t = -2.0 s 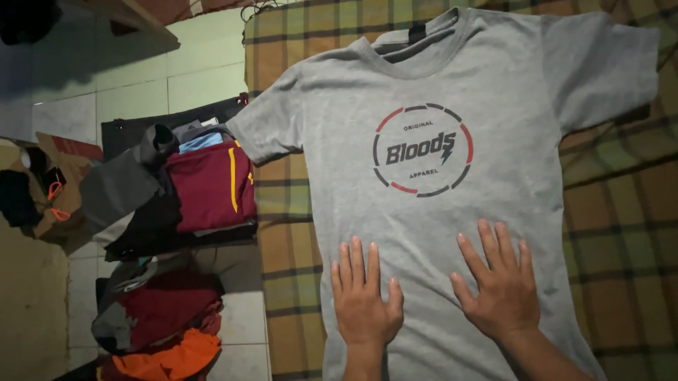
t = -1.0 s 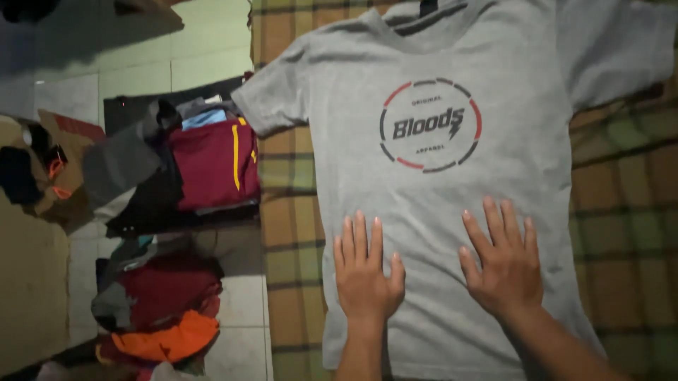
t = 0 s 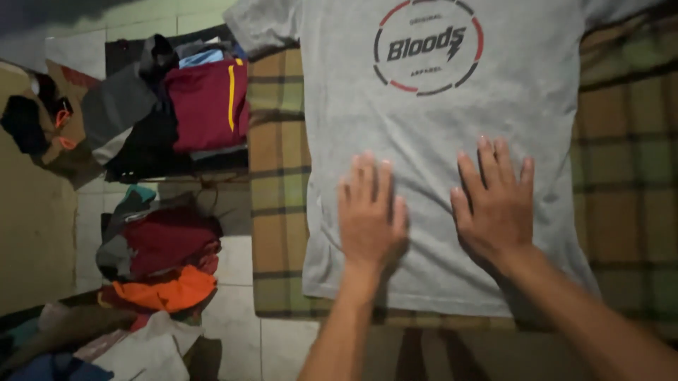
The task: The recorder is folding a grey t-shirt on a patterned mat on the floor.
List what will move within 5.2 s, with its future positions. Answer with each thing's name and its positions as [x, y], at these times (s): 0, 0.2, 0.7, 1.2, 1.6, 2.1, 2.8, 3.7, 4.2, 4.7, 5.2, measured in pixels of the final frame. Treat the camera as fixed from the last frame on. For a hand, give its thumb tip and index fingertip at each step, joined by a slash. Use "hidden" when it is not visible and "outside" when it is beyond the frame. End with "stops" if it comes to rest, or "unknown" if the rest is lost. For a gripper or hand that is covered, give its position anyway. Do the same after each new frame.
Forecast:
grey t-shirt with round logo: [441, 122] [441, 122] [441, 122] [441, 122] [441, 122] [441, 122] [432, 124] [436, 118] [435, 124] [441, 105] [440, 89]
left hand: [399, 198]/[382, 160] [412, 223]/[398, 184] [377, 241]/[357, 206] [380, 260]/[368, 224] [355, 299]/[343, 279] [357, 305]/[354, 272] [320, 290]/[330, 266] [335, 317]/[320, 287] [295, 315]/[297, 298] [281, 244]/[298, 225] [295, 209]/[304, 211]
right hand: [454, 191]/[462, 155] [440, 222]/[439, 185] [449, 225]/[452, 189] [462, 246]/[464, 209] [502, 316]/[499, 280] [502, 325]/[493, 279] [545, 313]/[534, 295] [578, 316]/[557, 287] [616, 308]/[565, 282] [623, 260]/[579, 222] [611, 195]/[584, 174]

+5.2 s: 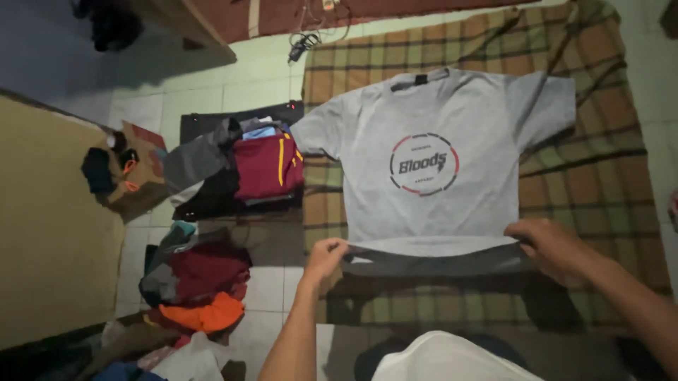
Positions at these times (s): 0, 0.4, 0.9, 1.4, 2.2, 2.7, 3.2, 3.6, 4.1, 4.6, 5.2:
grey t-shirt with round logo: [432, 180] [435, 180] [429, 172] [429, 170] [433, 163] [435, 161] [436, 147] [426, 147] [427, 155] stops
left hand: [346, 250]/[351, 251] [356, 260]/[357, 252] [345, 215]/[345, 221] [347, 198]/[347, 207] [350, 184]/[349, 193] [354, 177]/[348, 185] [357, 154]/[354, 154] [349, 132]/[350, 128] [338, 125]/[341, 125] [348, 115]/[338, 109] [311, 157]/[291, 160]
right hand: [521, 246]/[509, 234] [526, 241]/[512, 229] [522, 219]/[510, 204] [522, 206]/[512, 194] [523, 187]/[513, 175] [524, 174]/[516, 163] [522, 130]/[518, 119] [508, 114]/[505, 104] [496, 110]/[495, 100] [493, 92]/[501, 76] [448, 149]/[453, 123]

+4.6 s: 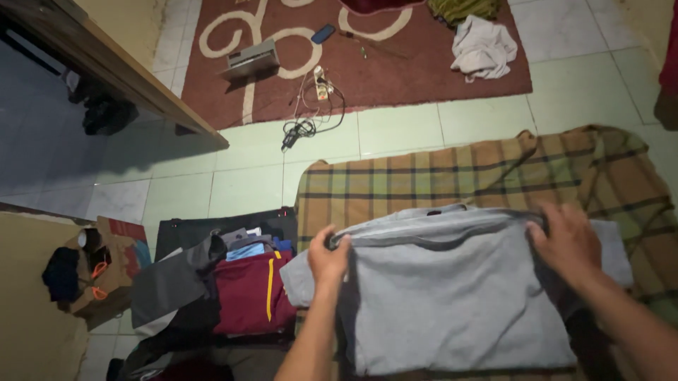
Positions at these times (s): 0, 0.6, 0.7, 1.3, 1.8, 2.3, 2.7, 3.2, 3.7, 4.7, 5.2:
grey t-shirt with round logo: [453, 291] [448, 289] [446, 288] [461, 289] [461, 291] [460, 286] [460, 286] [466, 287] [473, 332] [479, 330] [471, 305]
left hand: [348, 239]/[336, 230] [302, 286]/[277, 286] [302, 280]/[285, 276] [395, 284]/[372, 250] [367, 256]/[362, 229] [386, 281]/[382, 240] [411, 348]/[393, 299] [398, 365]/[409, 328] outside [390, 271]/[377, 241] [396, 246]/[378, 218]
right hand: [530, 226]/[538, 206] [482, 307]/[487, 274] [477, 307]/[483, 274] [484, 284]/[489, 259] [456, 299]/[458, 270] [453, 324]/[447, 276] [454, 365]/[451, 307] [482, 369]/[453, 325] outside [435, 289]/[432, 249] [423, 254]/[426, 215]

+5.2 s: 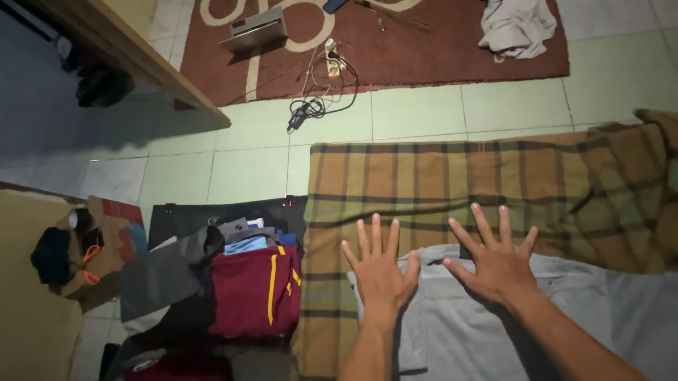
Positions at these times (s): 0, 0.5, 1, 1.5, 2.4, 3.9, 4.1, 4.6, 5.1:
grey t-shirt with round logo: [503, 328] [485, 280] [481, 284] [482, 298] [493, 287] [534, 306] [531, 313] outside [525, 270]
left hand: [415, 253]/[394, 219] [402, 207]/[383, 177] [401, 209]/[383, 177] [436, 340]/[416, 291] [384, 377]/[398, 349] outside/[413, 363] outside outside [388, 258]/[391, 246]
right hand: [445, 263]/[451, 217] [431, 216]/[436, 175] [434, 218]/[441, 177] [462, 327]/[467, 284] [600, 369]/[566, 329] outside/[661, 321] outside/[662, 324] outside outside

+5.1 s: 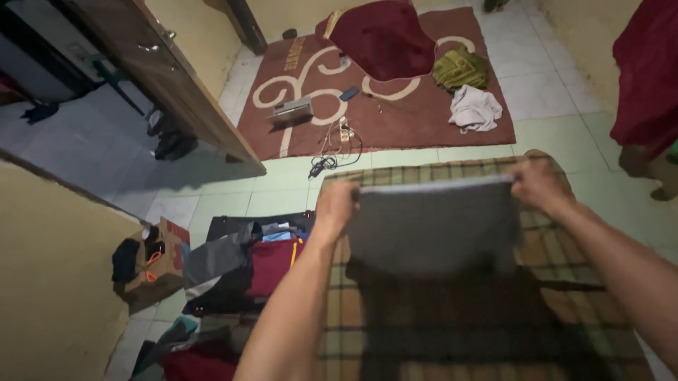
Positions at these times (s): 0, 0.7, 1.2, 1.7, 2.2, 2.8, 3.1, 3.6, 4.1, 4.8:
grey t-shirt with round logo: [434, 228] [419, 269] [425, 281] [429, 281] [429, 281] [428, 292] [430, 293] [424, 290] [428, 289] [415, 273]
left hand: [355, 198]/[357, 194] [364, 316]/[367, 316] [369, 340]/[372, 329] [380, 323]/[378, 302] [378, 321]/[376, 291] [379, 317]/[380, 291] [377, 316]/[377, 289] [379, 314]/[377, 285] [377, 313]/[376, 287] [379, 321]/[378, 297]
right hand: [518, 185]/[509, 174] [512, 315]/[484, 293] [508, 359]/[499, 344] [481, 316]/[476, 298] [488, 295]/[485, 280] [516, 264]/[509, 259] [512, 267]/[508, 262] [523, 258]/[532, 255] [528, 258]/[531, 259] [443, 280]/[443, 268]

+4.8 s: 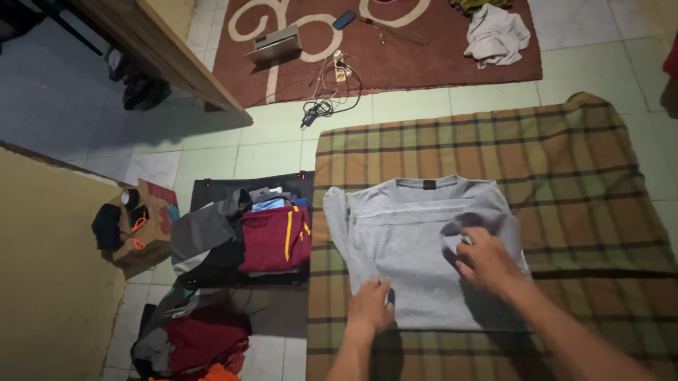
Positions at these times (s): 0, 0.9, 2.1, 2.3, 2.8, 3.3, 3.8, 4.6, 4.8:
grey t-shirt with round logo: [429, 256] [435, 252] [438, 270] [439, 271] [438, 270] [441, 270] [443, 271] [440, 266] [441, 266]
left hand: [389, 305]/[387, 279] [383, 306]/[381, 279] [343, 230]/[335, 225] [336, 228]/[332, 227] [326, 225]/[320, 227] [318, 234]/[316, 232] [286, 240]/[273, 235] [396, 267]/[395, 237] [385, 261]/[380, 227]
right hand: [462, 262]/[462, 249] [469, 244]/[484, 235] [448, 300]/[457, 257] stops

